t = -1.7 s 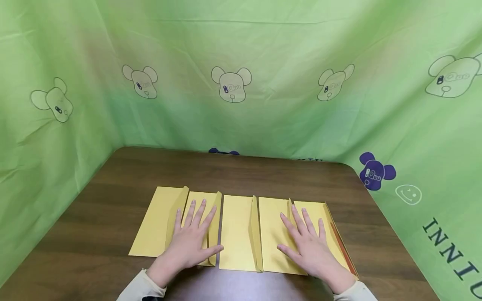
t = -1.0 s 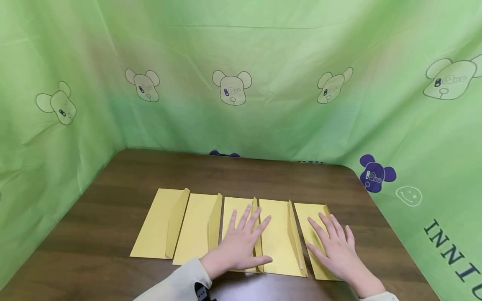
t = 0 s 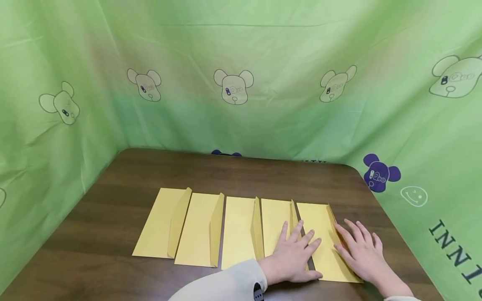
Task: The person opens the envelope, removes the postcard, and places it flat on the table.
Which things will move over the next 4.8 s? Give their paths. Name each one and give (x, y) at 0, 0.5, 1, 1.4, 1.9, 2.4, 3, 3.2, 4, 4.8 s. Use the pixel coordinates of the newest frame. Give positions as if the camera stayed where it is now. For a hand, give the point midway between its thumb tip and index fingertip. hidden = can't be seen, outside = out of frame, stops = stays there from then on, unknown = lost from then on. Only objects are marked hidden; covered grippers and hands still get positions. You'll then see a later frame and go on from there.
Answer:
right hand: (347, 234) (349, 235) (362, 234) (366, 239) (361, 238) stops

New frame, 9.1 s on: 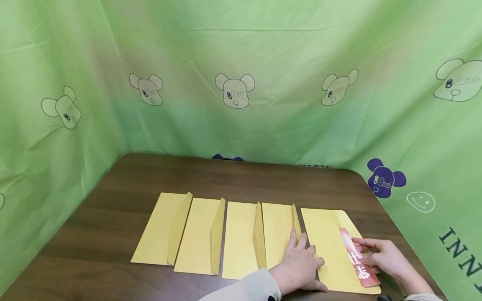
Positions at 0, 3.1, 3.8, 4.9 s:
red postcard with white characters: (357, 257) (358, 226) (331, 198) (318, 188)
right hand: (367, 253) (382, 222) (358, 195) (342, 186)

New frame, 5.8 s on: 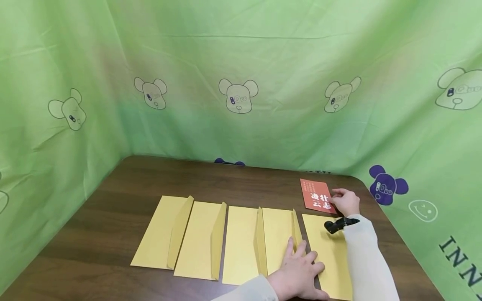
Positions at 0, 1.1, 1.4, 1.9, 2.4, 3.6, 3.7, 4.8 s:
left hand: (341, 284) (336, 272) (314, 257) (292, 259) (290, 265) (290, 265) unknown
right hand: (344, 196) (346, 190) (342, 200) (325, 216) (308, 236) (311, 247) (314, 248) (320, 250)

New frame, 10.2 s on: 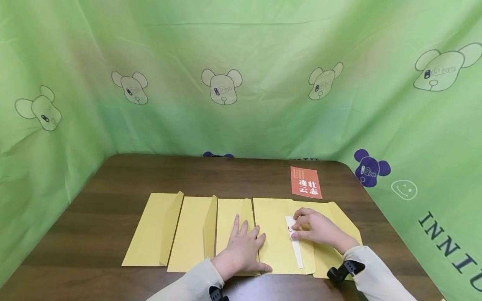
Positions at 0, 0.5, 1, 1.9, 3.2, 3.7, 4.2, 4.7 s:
right hand: (305, 234) (304, 227) (306, 227) (306, 225) (305, 224) (306, 223) (312, 222) (316, 221)

